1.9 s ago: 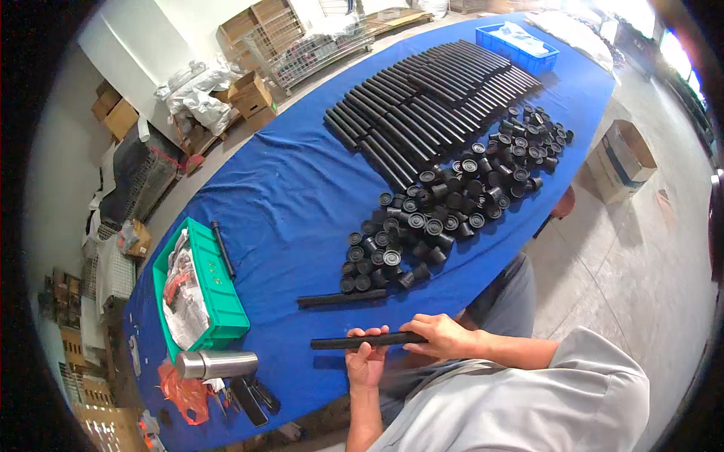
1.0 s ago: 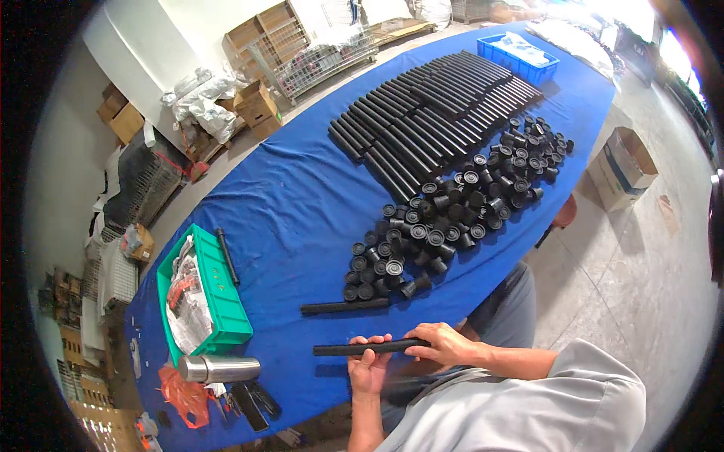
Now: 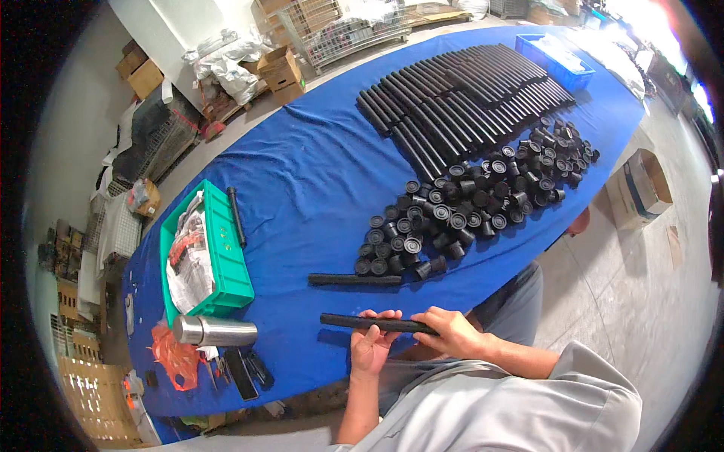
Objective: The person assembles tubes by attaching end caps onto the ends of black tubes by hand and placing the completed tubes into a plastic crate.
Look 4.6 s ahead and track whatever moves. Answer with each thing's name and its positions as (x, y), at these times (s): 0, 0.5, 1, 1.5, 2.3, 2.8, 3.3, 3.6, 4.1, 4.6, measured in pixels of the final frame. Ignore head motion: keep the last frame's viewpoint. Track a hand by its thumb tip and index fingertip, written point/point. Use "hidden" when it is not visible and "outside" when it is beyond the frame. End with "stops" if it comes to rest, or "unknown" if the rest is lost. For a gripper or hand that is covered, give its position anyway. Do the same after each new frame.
black tube with end cap: (379, 324) (379, 326) (378, 326) (378, 324) (380, 324) (377, 320) (357, 315) (264, 289) (256, 281) (254, 284)
left hand: (374, 329)/(371, 316) (374, 329)/(373, 316) (371, 329)/(372, 316) (373, 326)/(374, 313) (373, 327)/(372, 314) (396, 338)/(396, 332) (358, 325)/(350, 308) (266, 281)/(257, 281) (258, 272)/(254, 277) (251, 266)/(248, 266)
right hand: (415, 340)/(412, 324) (418, 342)/(416, 324) (414, 340)/(413, 325) (416, 334)/(414, 315) (418, 332)/(414, 315) (416, 322)/(409, 305) (426, 310)/(420, 284) (424, 308)/(417, 290) (428, 304)/(420, 293) (429, 302)/(422, 292)

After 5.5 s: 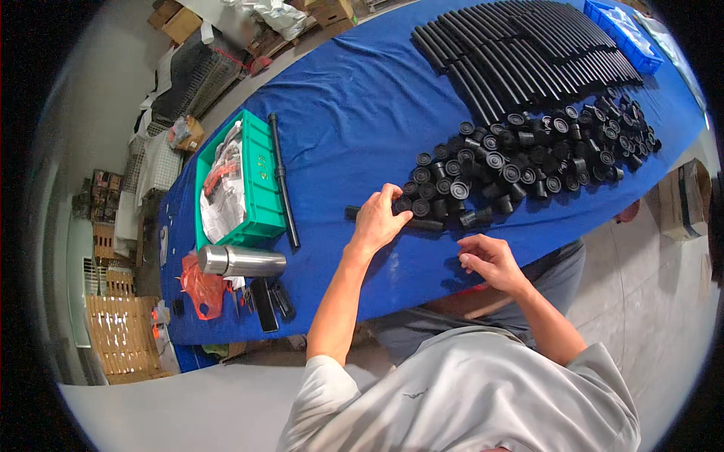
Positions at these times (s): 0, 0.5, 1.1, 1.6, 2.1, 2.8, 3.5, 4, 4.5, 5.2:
black tube: (398, 220) (398, 220) (391, 224) (412, 293) (438, 331) (413, 307) (433, 321) (431, 337) (428, 304) (354, 294)
black end cap: (402, 205) (424, 255) (426, 255) (426, 255) (426, 255) (426, 255) (426, 255) (426, 255) (426, 255) (439, 272)
left hand: (411, 214)/(398, 192) (430, 262)/(421, 240) (383, 229)/(393, 211) (401, 306)/(408, 287) (428, 354)/(430, 334) (390, 308)/(396, 300) (422, 343)/(419, 320) (421, 345)/(431, 334) (415, 322)/(411, 314) (378, 294)/(377, 280)
right hand: (464, 256)/(459, 243) (462, 255)/(458, 243) (462, 254)/(459, 243) (461, 289)/(455, 267) (444, 340)/(433, 320) (444, 336)/(433, 304) (443, 335)/(432, 312) (437, 344)/(431, 323) (451, 306)/(450, 300) (436, 272)/(419, 243)

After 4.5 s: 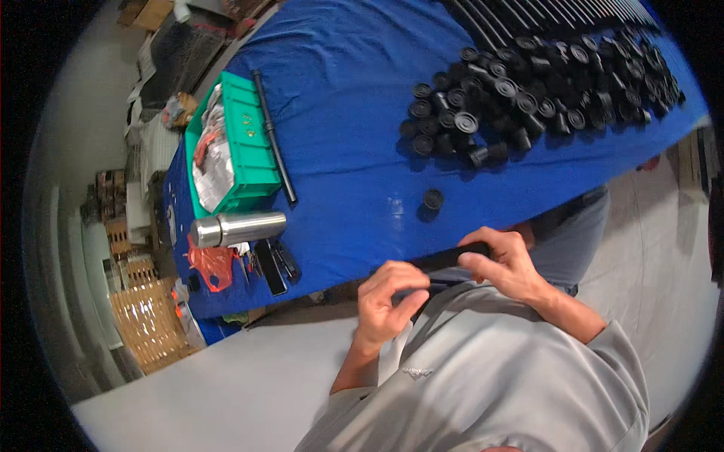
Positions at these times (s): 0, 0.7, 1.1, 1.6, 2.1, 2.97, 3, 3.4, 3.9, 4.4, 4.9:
black tube: (436, 261) (360, 246) (374, 238) (391, 237) (394, 237) (398, 227) (397, 226) (415, 217) (414, 219) stops
black end cap: (432, 200) (449, 219) (458, 229) (473, 236) (472, 236) (474, 228) (474, 229) (484, 222) (480, 226) stops
left hand: (423, 279)/(419, 270) (381, 249)/(380, 232) (401, 243)/(390, 222) (421, 240)/(407, 221) (426, 238)/(412, 224) (418, 229)/(413, 213) (418, 230)/(412, 212) (396, 218)/(396, 202) (395, 222)/(393, 205) (393, 224)/(391, 207) (398, 228)/(391, 211)
right hand: (464, 260)/(464, 252) (447, 218)/(424, 187) (455, 244)/(452, 216) (464, 250)/(459, 225) (463, 251)/(460, 225) (459, 244)/(462, 215) (457, 242)/(460, 213) (463, 233)/(467, 208) (465, 238)/(465, 215) (461, 237)/(462, 214) (454, 238)/(460, 221)

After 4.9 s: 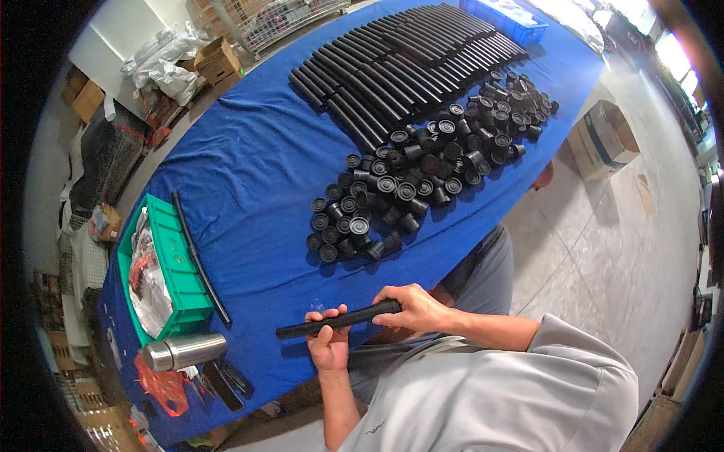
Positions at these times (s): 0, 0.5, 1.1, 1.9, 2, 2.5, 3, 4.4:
black end cap: (391, 306) (391, 314) (388, 313) (386, 318) (386, 321) (386, 318) (388, 315) (391, 303)
left hand: (327, 328)/(317, 316) (327, 327)/(319, 312) (327, 327)/(318, 314) (331, 324)/(322, 311) (328, 327)/(320, 313) (329, 324)/(321, 310) (333, 325)/(323, 310) (338, 328)/(329, 307)
right hand: (377, 322)/(378, 307) (374, 323)/(375, 305) (375, 325)/(373, 311) (376, 327)/(371, 307) (373, 329)/(367, 310) (374, 327)/(369, 308) (375, 325)/(370, 310) (387, 307)/(378, 295)

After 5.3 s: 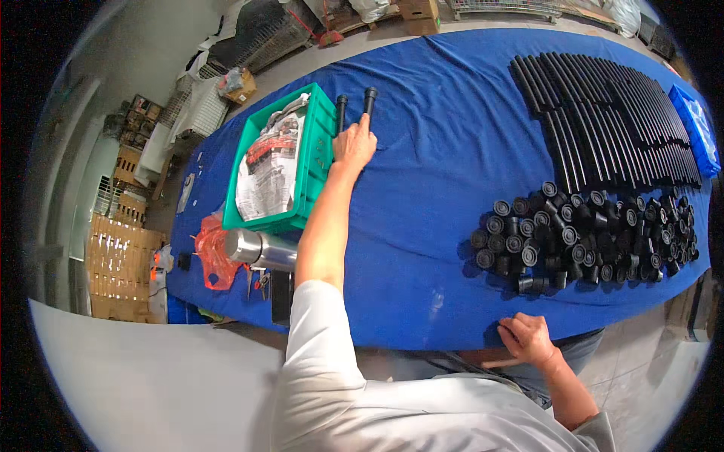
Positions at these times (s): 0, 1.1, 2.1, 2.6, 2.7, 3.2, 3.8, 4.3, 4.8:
black tube: (363, 127) (343, 127) (350, 126) stops
black end cap: (371, 93) (347, 100) (352, 97) stops
black end cap: hidden hidden hidden (506, 287) (494, 308) (496, 318) stops
left hand: (370, 133)/(364, 115) (356, 126)/(343, 120) (441, 231)/(437, 222) (445, 230)/(442, 223) (449, 230)/(446, 222) (422, 184)/(415, 169) (440, 179)/(428, 162) stops
right hand: (495, 338)/(504, 325) (498, 340)/(503, 330) (517, 277)/(532, 252) (499, 299)/(512, 274) (490, 317)/(500, 295) (495, 332)/(511, 301) (642, 122)/(639, 121) (614, 160)/(615, 178) (612, 165)/(612, 171)

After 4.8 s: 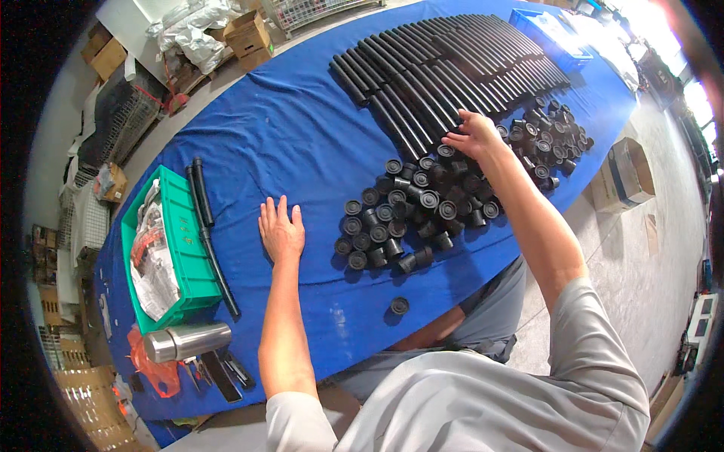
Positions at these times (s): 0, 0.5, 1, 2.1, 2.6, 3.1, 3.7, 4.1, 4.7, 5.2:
bunch of black tubes: hidden hidden (437, 99) (431, 94) (437, 79) (345, 276) (322, 303) (319, 297) stops
right hand: (457, 110)/(461, 115) (459, 111)/(457, 119) (460, 114)/(454, 120) (456, 101)/(451, 104) (473, 92)/(473, 95) (347, 179)/(350, 188) (294, 254)/(300, 251) (284, 207)/(287, 197) (412, 65)/(409, 70) (410, 64)/(408, 68)

